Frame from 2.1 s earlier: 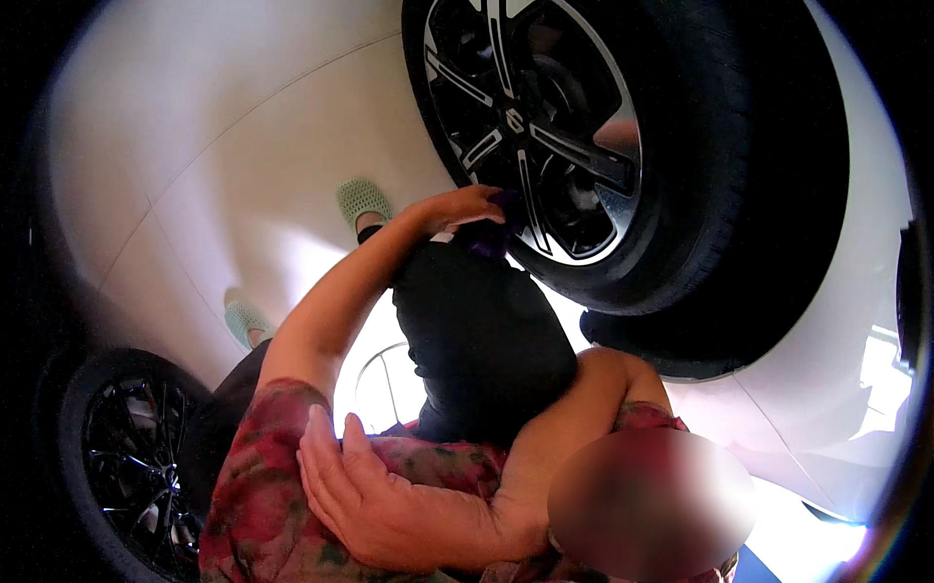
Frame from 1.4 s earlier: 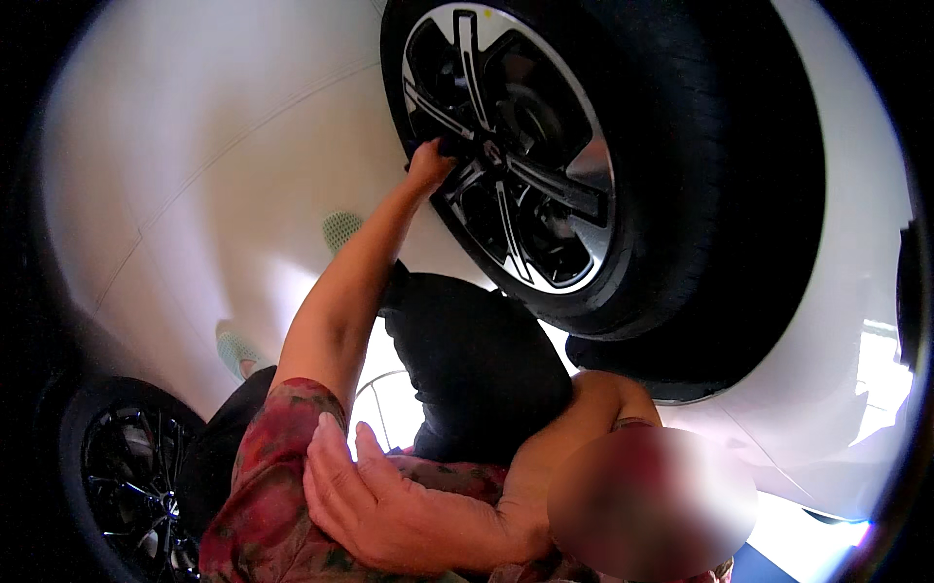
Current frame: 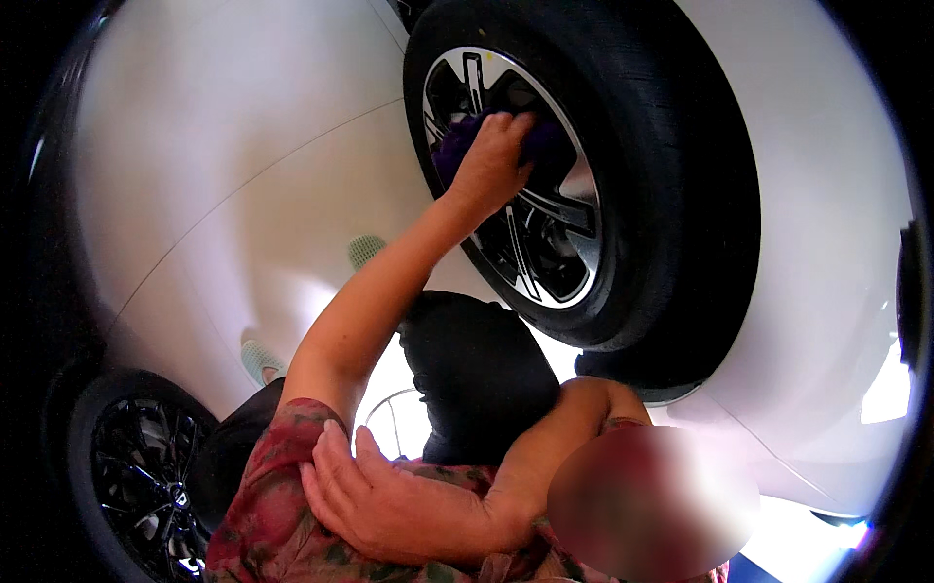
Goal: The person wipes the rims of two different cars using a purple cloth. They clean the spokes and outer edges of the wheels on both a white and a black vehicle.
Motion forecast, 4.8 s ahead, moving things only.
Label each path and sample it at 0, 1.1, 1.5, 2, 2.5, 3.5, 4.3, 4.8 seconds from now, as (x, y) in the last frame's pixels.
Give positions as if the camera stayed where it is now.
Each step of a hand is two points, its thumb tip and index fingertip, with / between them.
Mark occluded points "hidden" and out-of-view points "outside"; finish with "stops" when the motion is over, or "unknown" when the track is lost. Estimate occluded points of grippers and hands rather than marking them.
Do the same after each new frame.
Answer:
purple cloth: (489, 144) (513, 103) (475, 149) (507, 121) (484, 215) (526, 205) (417, 119) (437, 81)
left hand: (532, 159)/(541, 123) (548, 126)/(533, 109) (467, 121)/(456, 85) (516, 133)/(494, 76) (476, 183)/(495, 154) (515, 260)/(569, 232) (442, 119)/(423, 87) (439, 106)/(426, 81)
right hand: (339, 514)/(310, 464) (327, 522)/(296, 474) (324, 517)/(294, 475) (327, 521)/(298, 475) (321, 522)/(281, 484) (322, 523)/(287, 480) (335, 495)/(310, 443) (345, 501)/(313, 450)

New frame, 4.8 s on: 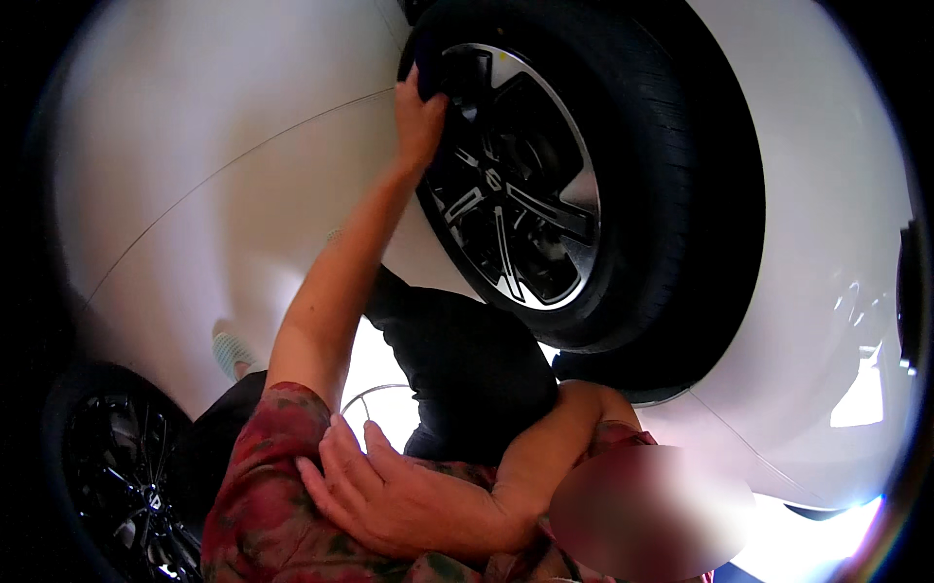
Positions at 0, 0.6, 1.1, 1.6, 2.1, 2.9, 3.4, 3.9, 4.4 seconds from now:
purple cloth: (441, 76) (453, 222) (313, 172) (447, 333) (518, 247) (547, 144) (551, 196) (463, 86) (464, 114)
left hand: (441, 102)/(429, 74) (452, 191)/(453, 181) (348, 104)/(357, 82) (468, 327)/(435, 274) (352, 284)/(332, 249) (339, 251)/(321, 241) (364, 279)/(336, 267) (388, 323)/(388, 305) (370, 330)/(371, 315)
right hand: (343, 509)/(307, 456) (317, 531)/(289, 491) outside (421, 370)/(476, 270) (495, 285)/(490, 272) (520, 169)/(510, 150) (571, 224)/(562, 200) (482, 70)/(461, 50) (444, 142)/(434, 134)

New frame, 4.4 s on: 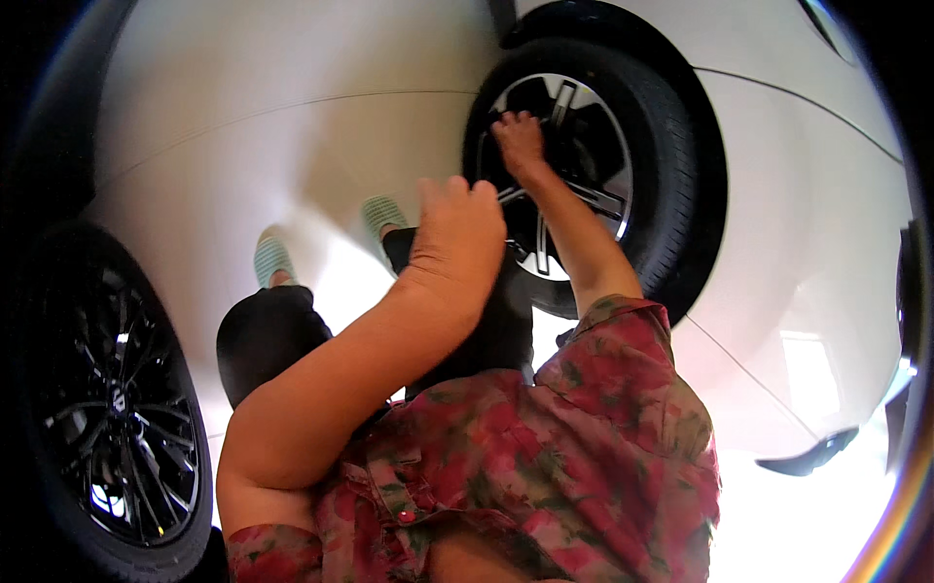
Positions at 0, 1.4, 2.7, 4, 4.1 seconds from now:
purple cloth: (525, 120) (587, 209) (546, 234) (499, 206) (498, 207)
left hand: (471, 223)/(472, 214) (480, 208)/(459, 195) (476, 209)/(453, 196) (443, 216)/(443, 201) (440, 221)/(447, 203)
right hand: (504, 137)/(498, 129) (576, 224)/(571, 208) (527, 253)/(526, 248) (480, 212)/(478, 201) (477, 220)/(474, 212)

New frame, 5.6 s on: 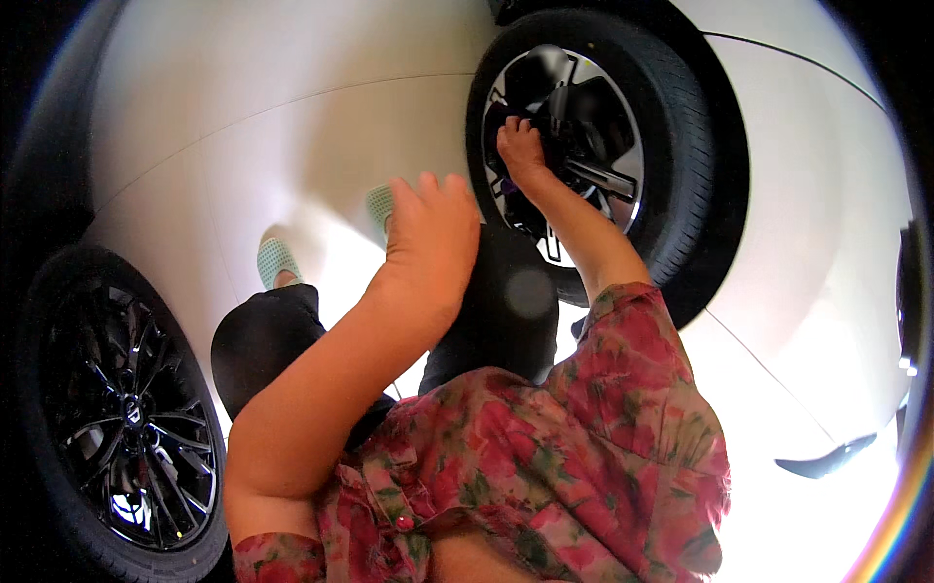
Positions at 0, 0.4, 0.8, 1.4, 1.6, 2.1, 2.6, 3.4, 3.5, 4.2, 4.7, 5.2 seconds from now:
purple cloth: (517, 140) (555, 123) (553, 108) (561, 133) (578, 123) hidden hidden (582, 141) (568, 136) (629, 165) (561, 104) (566, 134)
left hand: (461, 223)/(445, 206) (470, 211)/(455, 195) (465, 204)/(450, 191) (460, 205)/(449, 195) (472, 198)/(462, 187) (502, 214)/(511, 166) (506, 151)/(492, 153) (436, 224)/(445, 202) (436, 223)/(443, 204) (450, 219)/(457, 201) (449, 222)/(454, 206) (442, 196)/(445, 187)
right hand: (515, 141)/(513, 129) (556, 109)/(551, 93) (550, 110)/(546, 93) (555, 145)/(553, 135) (572, 125)/(566, 105) (522, 167)/(523, 152) (548, 150)/(554, 139) (568, 164)/(565, 152) (551, 160)/(547, 146) (636, 197)/(637, 160) (568, 103)/(564, 86) (544, 152)/(545, 147)

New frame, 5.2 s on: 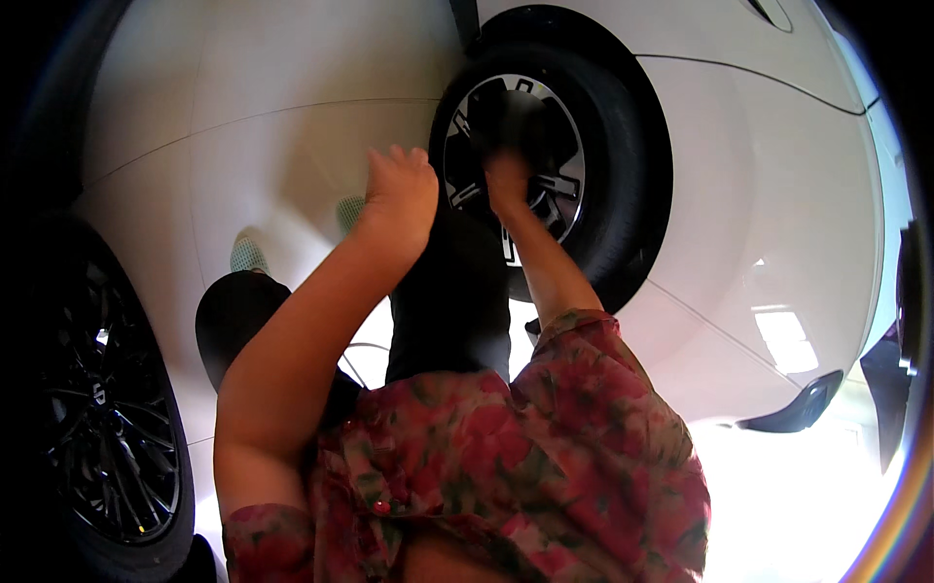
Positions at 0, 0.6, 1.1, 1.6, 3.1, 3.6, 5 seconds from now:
purple cloth: (508, 143) (505, 204) (473, 170) (501, 134) (478, 234) (237, 164) (242, 194)
left hand: (404, 189)/(406, 182) (417, 169)/(416, 151) (425, 182)/(428, 109) (471, 113)/(468, 97) (485, 222)/(486, 220) (273, 208)/(271, 196) (251, 218)/(256, 204)
right hand: (489, 161)/(490, 157) (494, 203)/(504, 195) (485, 143)/(489, 138) (465, 215)/(501, 160) (268, 504)/(242, 507) (339, 553)/(315, 582) outside

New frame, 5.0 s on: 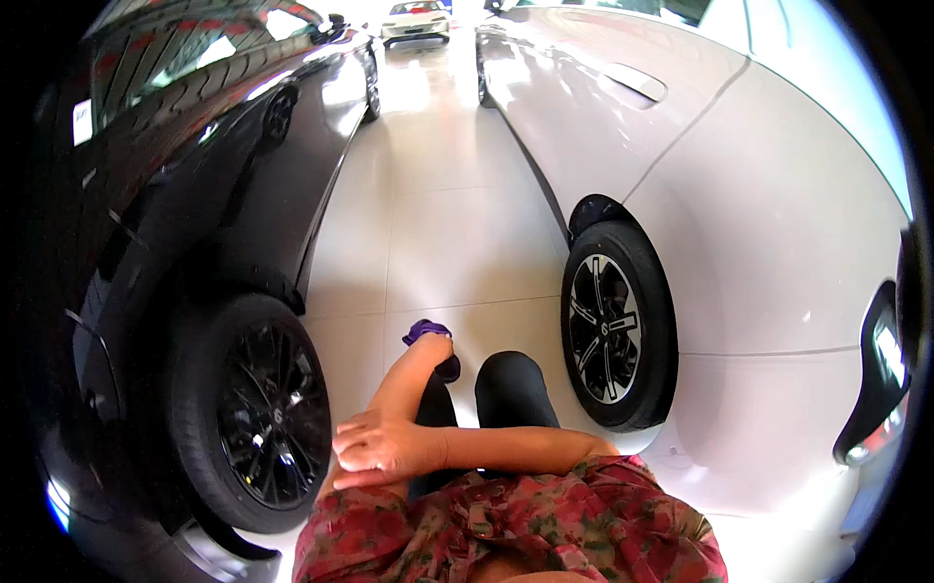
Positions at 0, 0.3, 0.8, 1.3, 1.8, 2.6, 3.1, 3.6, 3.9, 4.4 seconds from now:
purple cloth: (432, 343) (437, 344) (429, 344) (425, 347) (419, 359) (411, 367) (361, 316) (338, 307) (350, 321) (406, 315)
left hand: (436, 358)/(441, 352) (427, 354)/(432, 349) (418, 363)/(432, 353) (415, 368)/(428, 354) (411, 378)/(418, 365) (407, 342)/(406, 334) (353, 300)/(353, 299) (313, 246)/(325, 263) (335, 283)/(330, 293) (393, 362)/(394, 368)
right hand: (345, 487)/(372, 465) (346, 508)/(350, 486) (340, 496)/(349, 476) (330, 494)/(337, 478) (298, 508)/(310, 491) (369, 318)/(372, 312) (387, 305)/(390, 285) (371, 337)/(364, 284) (391, 298)/(388, 287) (418, 277)/(392, 268)

